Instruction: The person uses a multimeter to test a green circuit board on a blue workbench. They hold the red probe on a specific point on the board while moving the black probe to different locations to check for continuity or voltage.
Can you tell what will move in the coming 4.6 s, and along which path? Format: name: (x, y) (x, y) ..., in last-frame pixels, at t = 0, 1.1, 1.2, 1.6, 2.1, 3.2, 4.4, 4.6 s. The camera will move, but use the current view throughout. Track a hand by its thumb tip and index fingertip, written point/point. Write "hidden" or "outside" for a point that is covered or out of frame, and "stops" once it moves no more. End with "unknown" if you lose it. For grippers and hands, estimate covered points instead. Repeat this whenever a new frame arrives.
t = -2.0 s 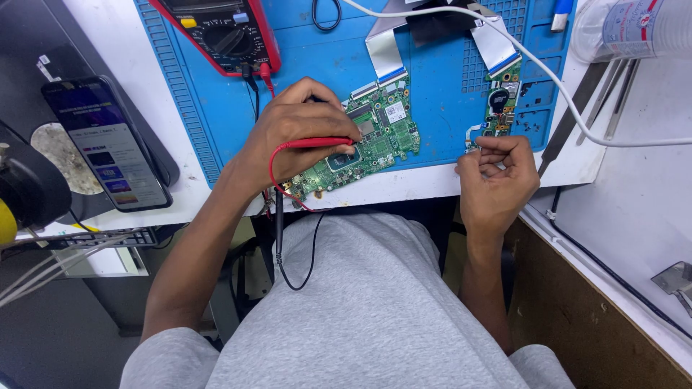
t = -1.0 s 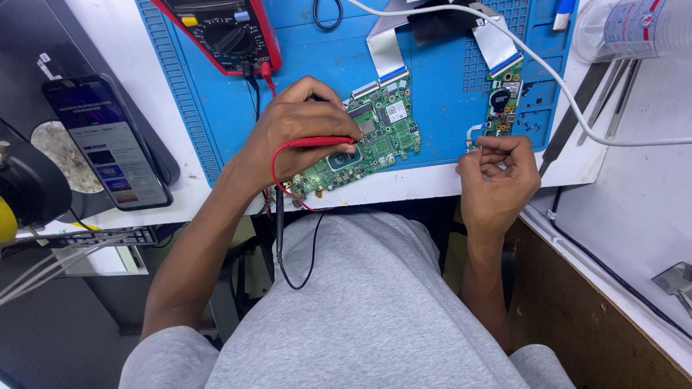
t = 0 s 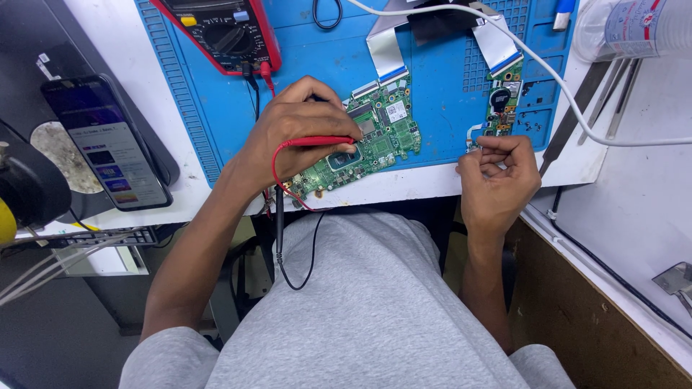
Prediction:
red multimeter probe: (322, 140) (322, 141) (323, 140) (322, 141) (322, 140) (325, 147) (353, 247) (330, 209)
left hand: (361, 149)/(363, 142) (361, 147)/(363, 140) (361, 148)/(363, 141) (360, 147)/(362, 140) (360, 147)/(362, 140) (363, 154)/(362, 144) (377, 222)/(392, 190) (348, 198)/(384, 173)

